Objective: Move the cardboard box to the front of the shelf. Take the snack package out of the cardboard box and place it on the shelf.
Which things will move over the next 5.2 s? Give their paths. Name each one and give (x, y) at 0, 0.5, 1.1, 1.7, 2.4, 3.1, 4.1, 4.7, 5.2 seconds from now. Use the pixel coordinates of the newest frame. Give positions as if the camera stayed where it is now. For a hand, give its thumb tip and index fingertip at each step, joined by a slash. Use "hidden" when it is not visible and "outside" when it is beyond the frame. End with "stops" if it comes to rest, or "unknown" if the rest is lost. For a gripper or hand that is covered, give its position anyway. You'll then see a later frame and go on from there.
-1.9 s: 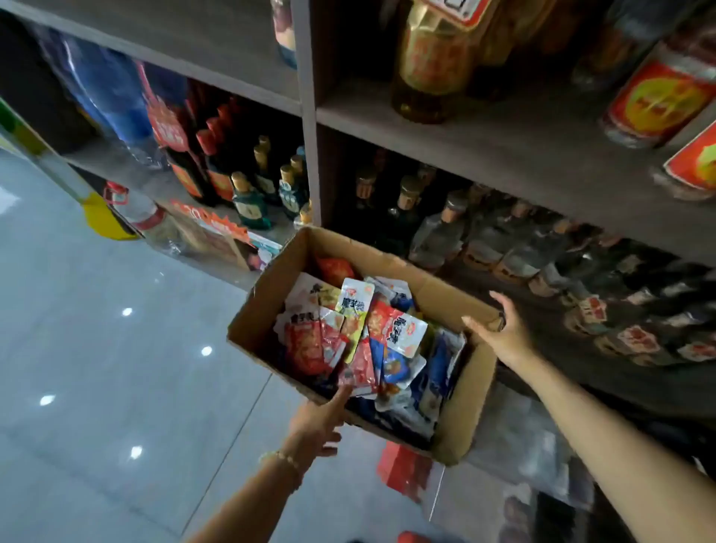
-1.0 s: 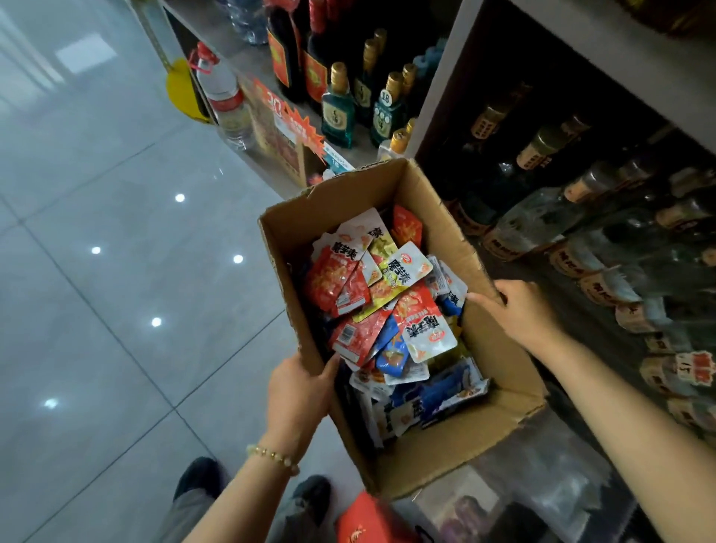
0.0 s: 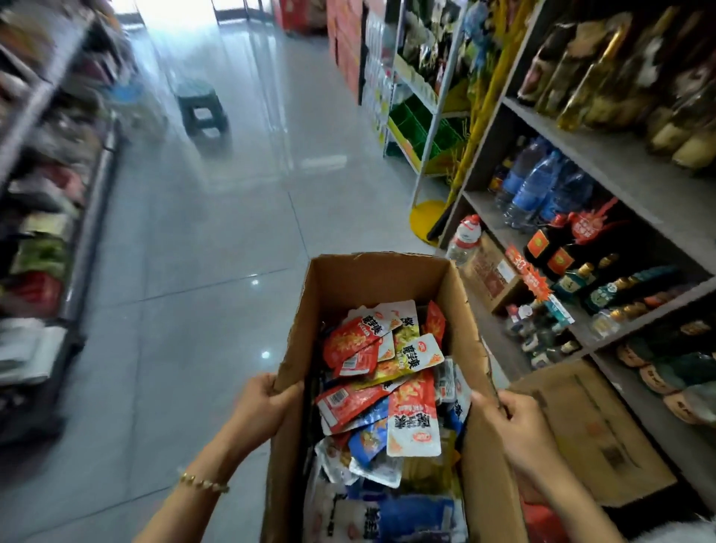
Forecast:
cardboard box of snacks: (388, 409) (205, 297) (143, 157) (134, 52) outside (105, 3) (122, 64) (114, 56) (119, 80)
red snack packets: (356, 338) (356, 338) (356, 338) (356, 338) (356, 338) (356, 338) (356, 338) (356, 338) (152, 114)
red snack packet: (434, 321) (434, 321) (434, 321) (434, 321) (434, 321) (434, 321) (434, 321) (434, 321) (114, 65)
left hand: (309, 383)/(294, 409) (92, 306)/(73, 332) (71, 150)/(44, 147) (87, 47)/(68, 40) outside outside (104, 63)/(114, 70) (91, 53)/(83, 58) (113, 65)/(111, 73)
right hand: (465, 391)/(487, 433) (263, 251)/(282, 271) (182, 122)/(193, 132) (158, 26)/(162, 22) outside outside (116, 37)/(119, 42) (112, 36)/(109, 36) (112, 64)/(108, 66)

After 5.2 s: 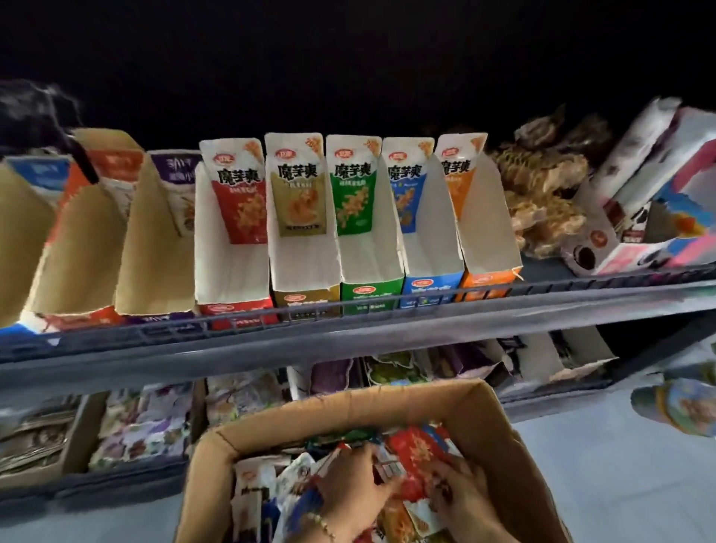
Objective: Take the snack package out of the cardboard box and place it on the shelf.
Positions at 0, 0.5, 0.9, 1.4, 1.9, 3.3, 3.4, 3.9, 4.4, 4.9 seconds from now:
red snack packets: (356, 479) (354, 468) (304, 532) (267, 512) (271, 494) (357, 478) (362, 478) (383, 451) (369, 448) (261, 246)
red snack packet: (418, 470) (422, 472) (452, 494) outside hidden hidden hidden hidden hidden hidden
left hand: (407, 468)/(383, 453) (337, 460)/(335, 465) outside/(316, 510) (291, 512)/(309, 487) (293, 498)/(309, 476) (372, 501)/(373, 472) (381, 505)/(376, 466) (385, 494)/(374, 429) (356, 486)/(350, 460) (216, 286)/(226, 257)
right hand: (426, 456)/(404, 444) (406, 498)/(409, 466) (452, 499)/(443, 487) outside (341, 469)/(344, 450) (358, 463)/(365, 416) (356, 456)/(351, 426) (388, 417)/(402, 380) (391, 445)/(382, 391) (286, 231)/(288, 180)

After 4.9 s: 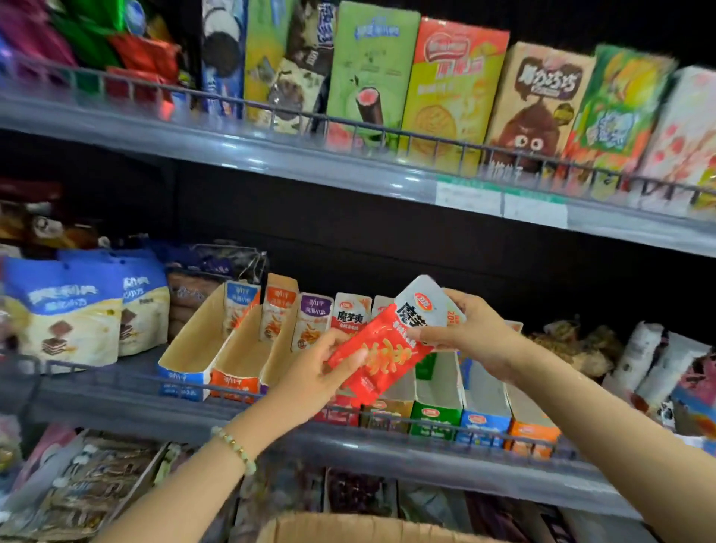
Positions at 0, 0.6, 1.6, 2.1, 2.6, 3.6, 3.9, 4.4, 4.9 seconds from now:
red snack packets: (392, 341) (351, 329) (349, 333) stops
left hand: (368, 354)/(363, 347) (341, 363)/(326, 376) (342, 368)/(321, 377) (348, 416)/(340, 378) outside outside outside outside outside
right hand: (408, 336)/(411, 312) (349, 322)/(348, 298) (354, 316)/(348, 283) (390, 371)/(383, 338) outside outside outside outside outside

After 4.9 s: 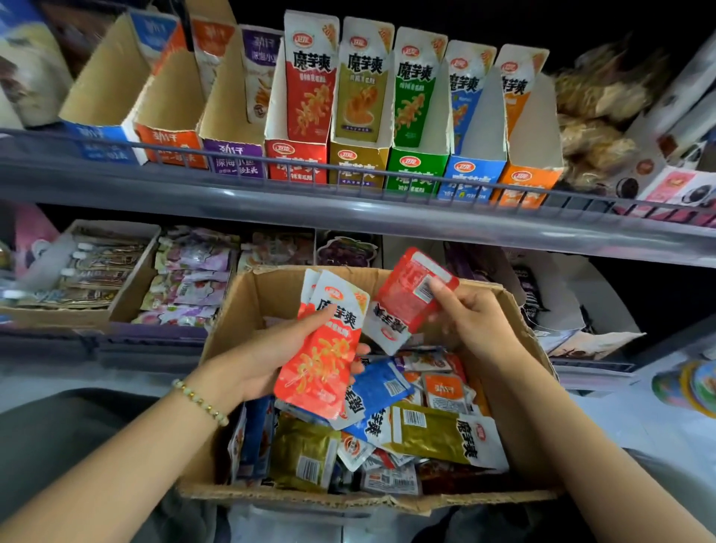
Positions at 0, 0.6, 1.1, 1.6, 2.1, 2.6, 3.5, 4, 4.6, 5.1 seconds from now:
red snack packets: (324, 345) (357, 332) (393, 325) (376, 306) (366, 172) outside (310, 88) (310, 85) stops
blue snack packets: hidden hidden hidden hidden hidden hidden hidden hidden (243, 364) (254, 404)
left hand: (339, 308)/(362, 331) (369, 338)/(374, 322) (404, 334)/(392, 290) (379, 324)/(372, 273) (331, 225)/(333, 209) (273, 81)/(261, 40) (293, 131)/(267, 146) (294, 127)/(277, 146) (232, 290)/(229, 251) (250, 328)/(231, 282)
right hand: (429, 285)/(419, 315) (390, 294)/(383, 278) (401, 290)/(400, 272) (381, 299)/(394, 254) (384, 149)/(398, 102) outside (306, 76)/(301, 10) (308, 77)/outside (307, 279)/(297, 252) (263, 375)/(270, 372)

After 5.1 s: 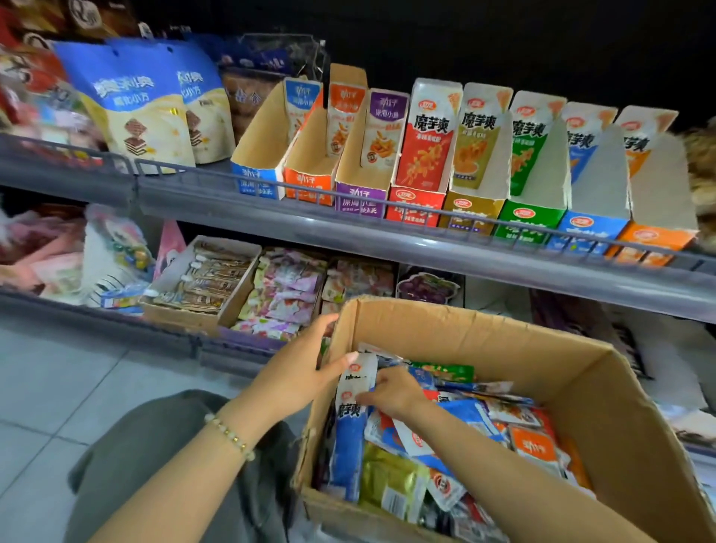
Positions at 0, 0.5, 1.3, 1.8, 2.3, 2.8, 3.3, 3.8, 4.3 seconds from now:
blue snack packets: (350, 425) (448, 391) (420, 350) (405, 354) (459, 378) (474, 371) (525, 334) (706, 155) (610, 165)
left hand: (360, 353)/(343, 308) (455, 372)/(452, 348) (424, 344)/(422, 327) (406, 333)/(429, 339) (472, 355)/(469, 349) (477, 382)/(469, 352) (501, 352)/(502, 326) (632, 201)/(614, 142) (607, 201)/(577, 208)
right hand: (352, 398)/(361, 396) (471, 359)/(455, 363) (469, 415)/(459, 404) (477, 360)/(502, 394) (479, 348)/(462, 347) (483, 346)/(483, 331) (542, 340)/(546, 309) outside (622, 156)/(631, 117)

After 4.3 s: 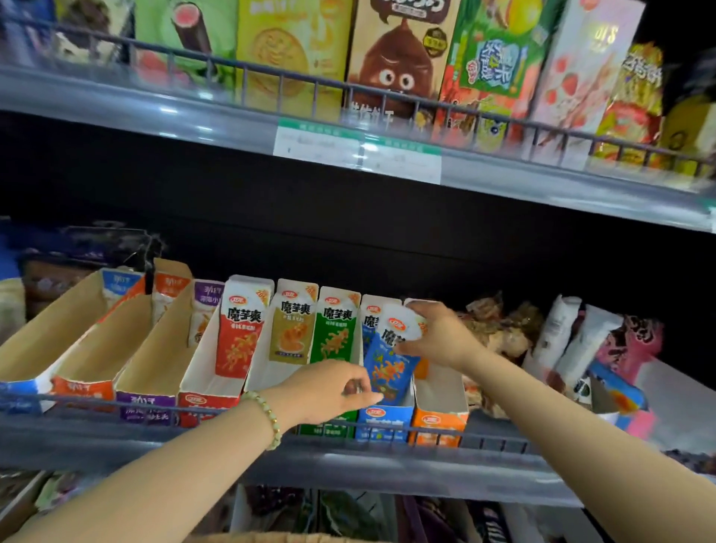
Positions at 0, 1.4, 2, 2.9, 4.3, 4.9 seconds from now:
blue snack packets: (393, 353) (377, 337) (372, 346) stops
left hand: (384, 395)/(370, 396) (370, 398)/(371, 367) outside outside outside outside
right hand: (398, 346)/(401, 311) (381, 324)/(379, 285) outside outside outside outside

